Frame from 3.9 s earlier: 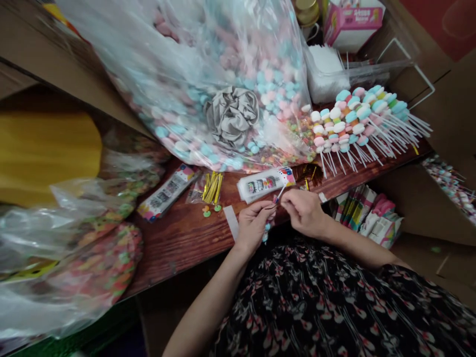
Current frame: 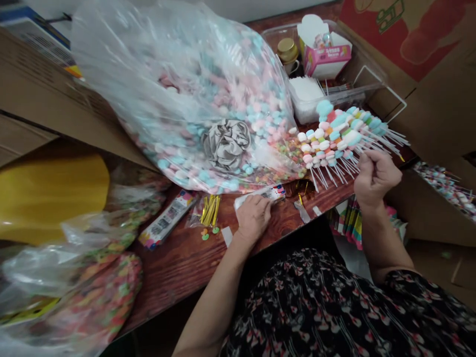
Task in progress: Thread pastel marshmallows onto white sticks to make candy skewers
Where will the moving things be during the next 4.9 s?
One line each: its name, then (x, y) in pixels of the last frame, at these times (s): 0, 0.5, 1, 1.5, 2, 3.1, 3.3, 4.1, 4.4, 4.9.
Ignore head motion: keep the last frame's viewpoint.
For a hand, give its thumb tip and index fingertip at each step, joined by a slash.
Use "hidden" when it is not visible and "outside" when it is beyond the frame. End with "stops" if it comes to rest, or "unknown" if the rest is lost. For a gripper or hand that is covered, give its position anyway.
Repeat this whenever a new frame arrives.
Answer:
blue and white marshmallow skewer: (336, 121) (304, 173) (295, 189) (290, 197) (279, 202) (283, 215) (281, 218) (277, 225) (275, 229) (270, 232)
clear printed candy sleeve: hidden (270, 197) (265, 196) (266, 197) (266, 201) (269, 218) (269, 222) (270, 228) (273, 230) (270, 233)
left hand: (269, 202)/(269, 205) (262, 199)/(263, 203) (260, 201)/(261, 204) (261, 203)/(262, 204) (265, 207)/(267, 192) (282, 226)/(270, 219) (281, 230)/(273, 229) (284, 242)/(279, 230) (288, 242)/(277, 237) (277, 226)/(280, 217)
right hand: (365, 159)/(359, 156) (337, 189)/(333, 188) (328, 191)/(325, 194) (321, 196)/(317, 198) (307, 200)/(301, 203) (314, 210)/(313, 216) (311, 210)/(309, 215) (301, 216)/(299, 219) (296, 222)/(295, 224) (282, 211)/(288, 214)

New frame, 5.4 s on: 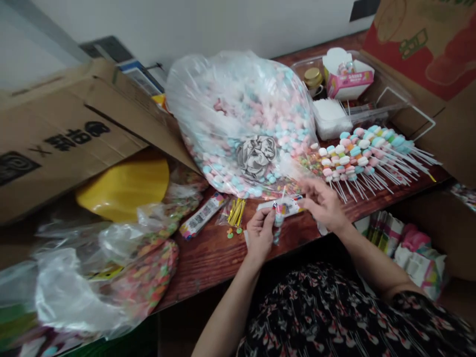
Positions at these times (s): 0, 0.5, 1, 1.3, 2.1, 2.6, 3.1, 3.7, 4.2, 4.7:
blue and white marshmallow skewer: (278, 220) (273, 216) (273, 247) (271, 259) (283, 245) (281, 238) (276, 239) (279, 239) (280, 234) (279, 249)
clear printed candy sleeve: (278, 220) (273, 216) (273, 249) (269, 262) (283, 245) (280, 239) (275, 243) (278, 242) (279, 239) (278, 253)
right hand: (296, 202)/(295, 189) (283, 215)/(276, 218) (283, 222)/(272, 218) (286, 237)/(286, 238) (296, 238)/(295, 242) (327, 203)/(323, 205) (326, 190)/(324, 193) (324, 193)/(320, 193) (321, 198)/(321, 200) (329, 199)/(327, 204)

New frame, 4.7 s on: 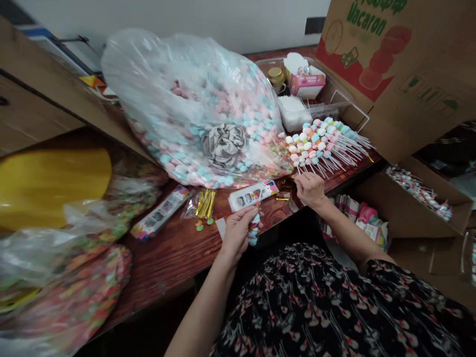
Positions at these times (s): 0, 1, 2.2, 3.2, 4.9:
blue and white marshmallow skewer: (254, 227) (259, 228) (254, 210) (246, 244) outside
clear printed candy sleeve: (254, 231) (259, 229) hidden (244, 245) outside
gold twist tie: (290, 178) (268, 221) (260, 203) (275, 196) hidden
left hand: (260, 210)/(259, 209) (263, 220)/(265, 223) (259, 205)/(261, 210) (264, 244)/(267, 238) outside
right hand: (297, 180)/(296, 185) (273, 222)/(276, 226) (264, 208)/(264, 206) (266, 236)/(266, 236) (282, 199)/(280, 202)

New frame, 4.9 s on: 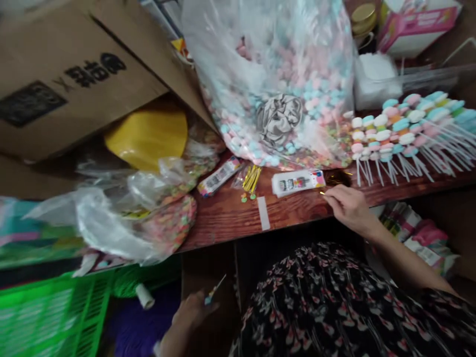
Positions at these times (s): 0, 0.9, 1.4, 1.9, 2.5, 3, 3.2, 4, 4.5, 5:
pink and white marshmallow skewer: hidden hidden hidden (368, 112) (322, 166) (311, 171) (313, 171) (311, 176) (315, 183) (318, 184)
clear printed candy sleeve: hidden hidden (298, 175) (297, 175) (296, 175) (295, 177) (295, 177) (295, 181) (299, 190) (301, 191)
left hand: (210, 295)/(208, 295) (298, 183)/(298, 182) (294, 182)/(295, 181) (291, 178)/(291, 180) (291, 180)/(292, 181) (291, 183)/(292, 184) (291, 183)/(292, 184) (302, 185)/(302, 181) (315, 200)/(308, 195) (317, 198)/(307, 196)
right hand: (326, 195)/(322, 197) (361, 157)/(352, 153) (374, 155)/(362, 158) (389, 144)/(375, 138) (375, 162)/(367, 160) (348, 165)/(341, 166) (352, 157)/(345, 161) (357, 162)/(346, 166) (357, 180)/(347, 181) (369, 178)/(358, 182)

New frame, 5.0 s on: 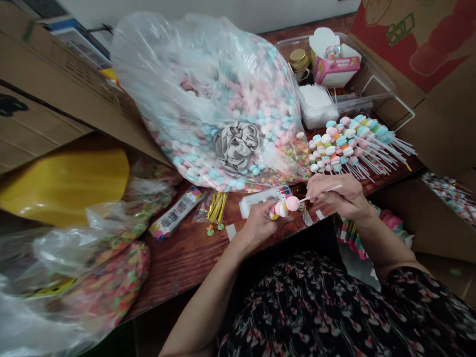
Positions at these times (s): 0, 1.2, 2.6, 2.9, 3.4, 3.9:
pink and white marshmallow skewer: (285, 207) (289, 215) (287, 204) (285, 215) (282, 212) (277, 222)
clear printed candy sleeve: (273, 214) (277, 220) (274, 217) (276, 221) (276, 223) hidden
left hand: (289, 218)/(280, 218) (290, 234)/(290, 226) (289, 223)/(284, 200) (295, 230)/(292, 201) (295, 233)/(283, 194) unknown
right hand: (321, 200)/(313, 204) (317, 201)/(312, 207) (309, 175)/(307, 182) (303, 196)/(300, 201) (293, 188)/(293, 195) (302, 201)/(295, 204)

